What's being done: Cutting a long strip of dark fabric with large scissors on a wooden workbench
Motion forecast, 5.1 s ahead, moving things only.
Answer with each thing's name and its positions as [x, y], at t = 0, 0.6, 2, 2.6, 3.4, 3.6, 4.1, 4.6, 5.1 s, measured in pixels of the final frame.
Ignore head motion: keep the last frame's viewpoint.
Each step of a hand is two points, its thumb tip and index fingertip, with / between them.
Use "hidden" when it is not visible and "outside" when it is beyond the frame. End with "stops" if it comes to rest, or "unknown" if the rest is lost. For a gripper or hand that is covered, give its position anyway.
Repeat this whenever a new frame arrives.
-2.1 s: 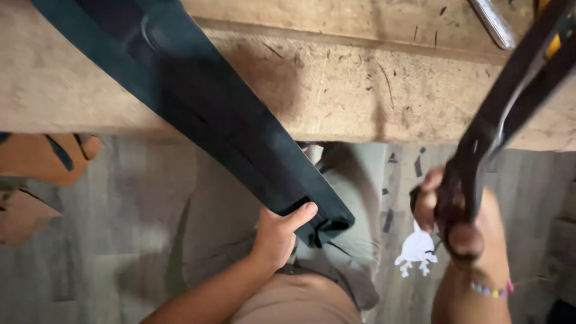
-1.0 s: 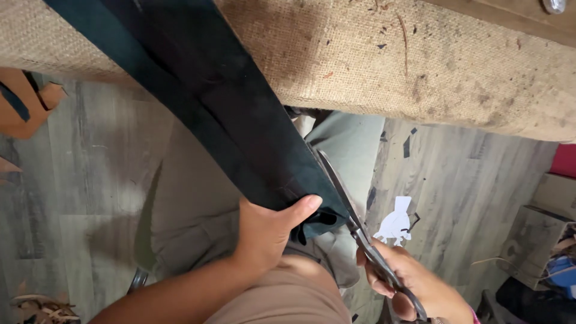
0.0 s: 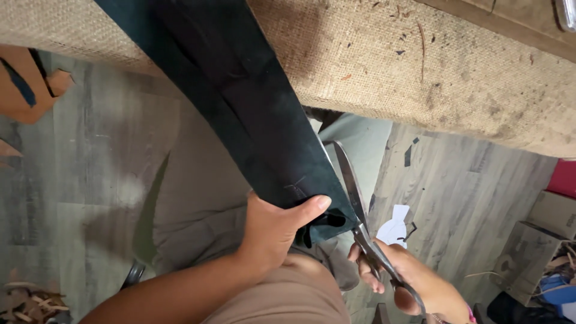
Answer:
long dark green fabric strip: [234, 95] [241, 97] [246, 102] [243, 103] [241, 102] [237, 101] [238, 100] [207, 75] [201, 60]
large metal scissors: [361, 231] [360, 231] [360, 224] [351, 215] [347, 209] [346, 208] [349, 205] [350, 205] [337, 186]
left hand: [327, 199]/[314, 177] [329, 200]/[316, 179] [323, 196]/[313, 175] [313, 184]/[302, 163] [313, 187]/[302, 164] [315, 188]/[305, 166] [316, 188]/[306, 167] [292, 175]/[287, 158] [302, 180]/[289, 159]
right hand: [383, 288]/[349, 265] [400, 299]/[357, 272] [392, 286]/[357, 266] [382, 280]/[352, 264] [369, 280]/[337, 255] [382, 281]/[350, 265] [357, 274]/[330, 246] [357, 241]/[335, 228] [363, 253]/[319, 225]

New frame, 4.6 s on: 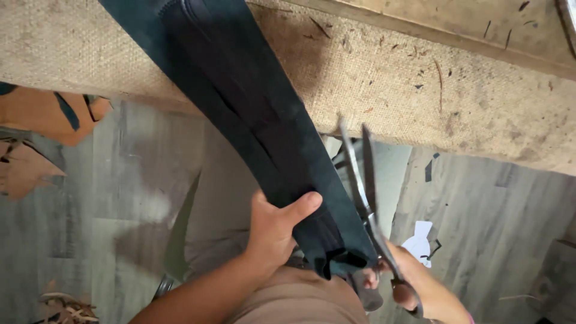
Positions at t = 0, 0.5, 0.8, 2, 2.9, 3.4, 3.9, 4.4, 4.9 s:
long dark green fabric strip: [241, 108] [237, 96] [241, 96] [243, 105] [252, 113] stops
large metal scissors: [372, 223] [359, 205] [358, 203] [365, 207] [373, 230] [372, 229] [371, 227] [369, 224] [362, 208]
left hand: [318, 197]/[312, 180] [328, 201]/[314, 181] [330, 202]/[318, 183] [323, 183]/[308, 169] [338, 205]/[320, 180] [338, 208]/[323, 184] [338, 208]/[321, 184] [337, 206]/[323, 185] [339, 210]/[326, 189]
right hand: [380, 259]/[357, 245] [387, 271]/[342, 242] [388, 289]/[343, 244] [383, 275]/[357, 258] [420, 305]/[375, 284] [415, 306]/[363, 273] [394, 286]/[372, 286] [404, 295]/[366, 275] [402, 292]/[350, 253]

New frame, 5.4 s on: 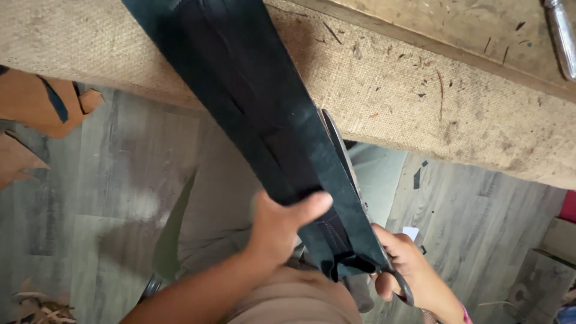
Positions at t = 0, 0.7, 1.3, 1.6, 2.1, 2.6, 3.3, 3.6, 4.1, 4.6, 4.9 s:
long dark green fabric strip: [256, 112] [249, 103] [251, 107] [251, 106] [253, 108] [254, 106] [219, 46] [210, 47] [211, 39] [208, 49] [213, 57]
large metal scissors: [363, 205] [355, 199] [353, 193] [352, 192] [345, 179] [345, 176] [367, 181] [342, 171] [337, 173] [361, 162] [397, 147]
left hand: [328, 198]/[319, 175] [319, 175]/[304, 151] [321, 175]/[308, 155] [319, 176]/[311, 160] [324, 184]/[313, 165] [324, 184]/[317, 171] [289, 148]/[269, 119] [293, 149]/[268, 122] [301, 143]/[276, 118] [293, 154]/[267, 127] [296, 157]/[276, 130]
right hand: [386, 288]/[360, 255] [397, 274]/[334, 222] [383, 277]/[347, 243] [380, 272]/[340, 235] [382, 258]/[330, 220] [369, 257]/[330, 211] [416, 250]/[339, 199] [399, 237]/[335, 203] [379, 234]/[349, 223] [396, 231]/[350, 200] [421, 221]/[368, 190]

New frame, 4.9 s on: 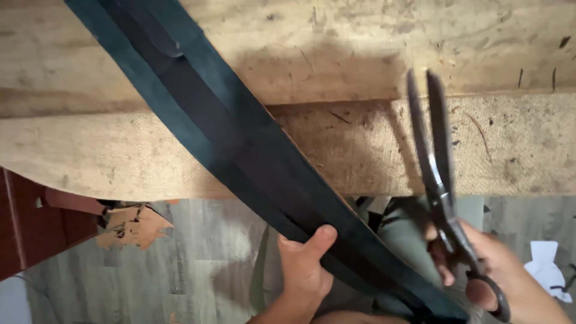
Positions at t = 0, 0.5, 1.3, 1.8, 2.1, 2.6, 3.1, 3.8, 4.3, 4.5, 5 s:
long dark green fabric strip: [248, 157] [252, 159] [250, 157] [246, 151] [250, 154] [258, 160] [260, 158] [264, 155] [268, 158] stops
large metal scissors: [441, 198] [388, 231] [378, 231] [377, 229] [383, 240] [384, 234] [381, 230] [389, 223] stops
left hand: [332, 226]/[314, 199] [336, 228]/[308, 196] [338, 226]/[314, 201] [334, 223]/[318, 197] [328, 226]/[317, 196] [340, 228]/[323, 200] [342, 226]/[325, 199] [348, 224]/[329, 198] [353, 230]/[337, 204] stops
right hand: [479, 292]/[422, 243] [440, 306]/[392, 247] [433, 306]/[387, 280] [414, 306]/[386, 279] [445, 308]/[397, 291] [399, 301]/[394, 288] [409, 293]/[394, 274] [418, 283]/[403, 264] [417, 287]/[396, 246] [419, 297]/[402, 238] [398, 288]/[417, 276]

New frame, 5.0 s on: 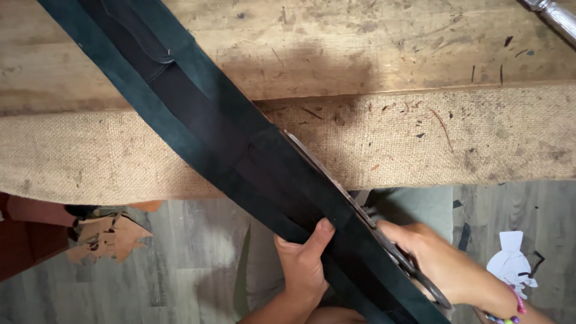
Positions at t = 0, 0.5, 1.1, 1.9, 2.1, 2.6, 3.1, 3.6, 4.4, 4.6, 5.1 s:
long dark green fabric strip: [241, 157] [244, 159] [245, 156] [247, 154] [248, 155] [249, 164] [251, 170] stops
large metal scissors: [364, 216] [368, 214] [354, 199] [359, 203] [358, 202] [353, 203] [351, 203] [367, 220] [371, 230] [370, 229] [363, 217]
left hand: [329, 221]/[311, 196] [331, 217]/[313, 195] [315, 204]/[304, 190] [317, 204]/[306, 189] [319, 208]/[305, 192] [324, 215]/[308, 196] [324, 216]/[307, 196] [319, 220]/[300, 200] [321, 212]/[294, 195] [321, 212]/[297, 195] [321, 217]/[298, 199]
right hand: [372, 275]/[389, 262] [381, 263]/[395, 253] [363, 265]/[352, 233] [390, 254]/[389, 247] [380, 254]/[379, 248] [366, 255]/[376, 249] [358, 257]/[373, 252] [394, 266]/[394, 261] [388, 280]/[398, 269] [385, 280]/[396, 272] [385, 267]/[372, 250]

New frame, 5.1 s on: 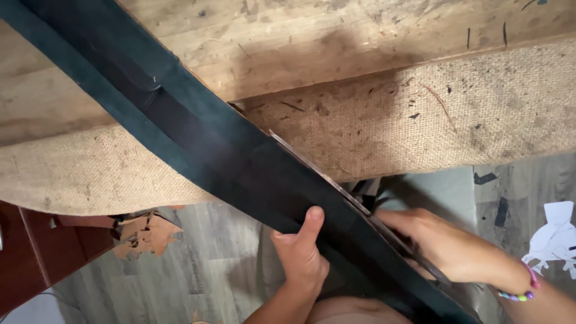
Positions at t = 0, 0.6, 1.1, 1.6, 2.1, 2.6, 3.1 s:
long dark green fabric strip: [241, 171] [242, 172] [244, 175] [243, 175] [244, 176] [247, 165] [252, 156]
large metal scissors: [360, 208] [352, 201] [359, 208] [365, 210] [364, 207] [458, 174] [474, 216]
left hand: [318, 210]/[296, 193] [319, 211]/[299, 191] [321, 214]/[302, 194] [322, 210]/[304, 194] [322, 210]/[299, 191] [321, 213]/[310, 194] [312, 196]/[301, 175]
right hand: [382, 260]/[372, 242] [370, 256]/[362, 239] [381, 260]/[383, 248] [396, 257]/[375, 226] [381, 259]/[389, 249] [429, 258]/[427, 221] [481, 241]/[474, 231]

